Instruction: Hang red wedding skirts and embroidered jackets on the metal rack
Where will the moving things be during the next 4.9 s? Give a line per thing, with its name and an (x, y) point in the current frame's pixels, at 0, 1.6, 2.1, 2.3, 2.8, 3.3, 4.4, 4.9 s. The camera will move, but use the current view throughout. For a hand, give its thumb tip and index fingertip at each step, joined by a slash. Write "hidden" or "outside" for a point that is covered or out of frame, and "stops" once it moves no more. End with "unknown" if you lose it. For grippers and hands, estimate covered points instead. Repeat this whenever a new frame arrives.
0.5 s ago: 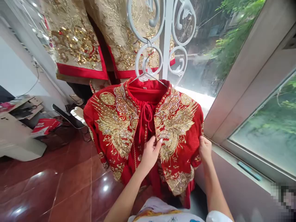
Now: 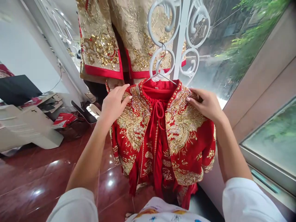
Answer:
red jacket with gold embroidery: (160, 133) (163, 130) (161, 127) (161, 127) (162, 130) (164, 130) (163, 122) (162, 120)
left hand: (130, 95)/(129, 84) (142, 132)/(143, 127) (131, 147)/(131, 142) (135, 148)/(136, 143) (145, 137)/(144, 138) (163, 135)/(165, 137) (153, 179)/(152, 182) (161, 167)/(161, 173)

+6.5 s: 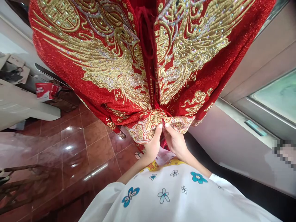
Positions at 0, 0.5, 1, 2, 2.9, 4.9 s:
red jacket with gold embroidery: (154, 71) (153, 70) (153, 69) (154, 75) (153, 73) (155, 77)
left hand: (160, 124)/(154, 119) (154, 124)/(149, 120) (154, 127)/(150, 126) (156, 134)/(152, 130) (157, 132)/(150, 126) (151, 135)/(150, 134)
right hand: (166, 123)/(165, 118) (160, 153)/(155, 157) unknown

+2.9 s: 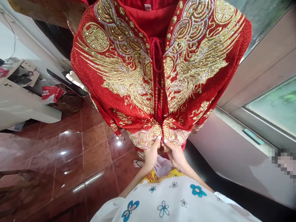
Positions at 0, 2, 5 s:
red jacket with gold embroidery: (158, 83) (159, 86) (157, 93)
left hand: (160, 136)/(153, 131) (153, 140)/(152, 139) unknown
right hand: (164, 140)/(165, 135) (158, 140)/(160, 142) (240, 1)/(236, 0)

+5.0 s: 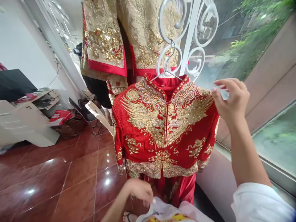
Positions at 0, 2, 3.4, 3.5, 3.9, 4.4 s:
right hand: (209, 91)/(208, 88) (222, 100)/(218, 101) (210, 144)/(209, 139) (209, 149)/(210, 146) (205, 149)/(206, 149) (188, 126)/(197, 117)

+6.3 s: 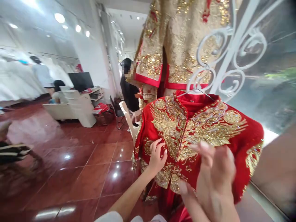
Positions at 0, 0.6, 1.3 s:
left hand: (164, 150)/(166, 143) (177, 119)/(186, 113) (182, 130)/(184, 127)
right hand: (179, 170)/(196, 163) (188, 122)/(186, 120) (179, 152)/(176, 154)

